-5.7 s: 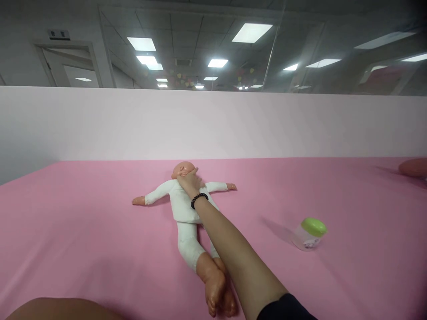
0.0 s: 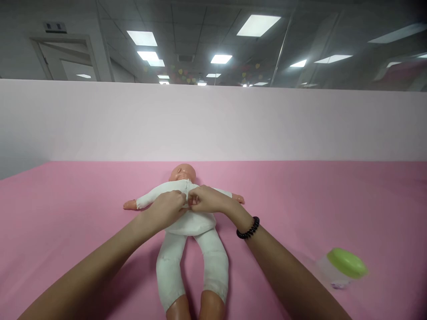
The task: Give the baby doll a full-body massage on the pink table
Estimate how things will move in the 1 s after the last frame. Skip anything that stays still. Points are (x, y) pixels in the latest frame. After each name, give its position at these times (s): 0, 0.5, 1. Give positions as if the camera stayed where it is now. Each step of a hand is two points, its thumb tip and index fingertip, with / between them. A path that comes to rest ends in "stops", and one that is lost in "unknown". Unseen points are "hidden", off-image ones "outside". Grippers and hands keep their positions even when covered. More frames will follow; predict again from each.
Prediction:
right hand: (195, 210)/(196, 211) (193, 202)/(195, 205) (191, 196)/(190, 199)

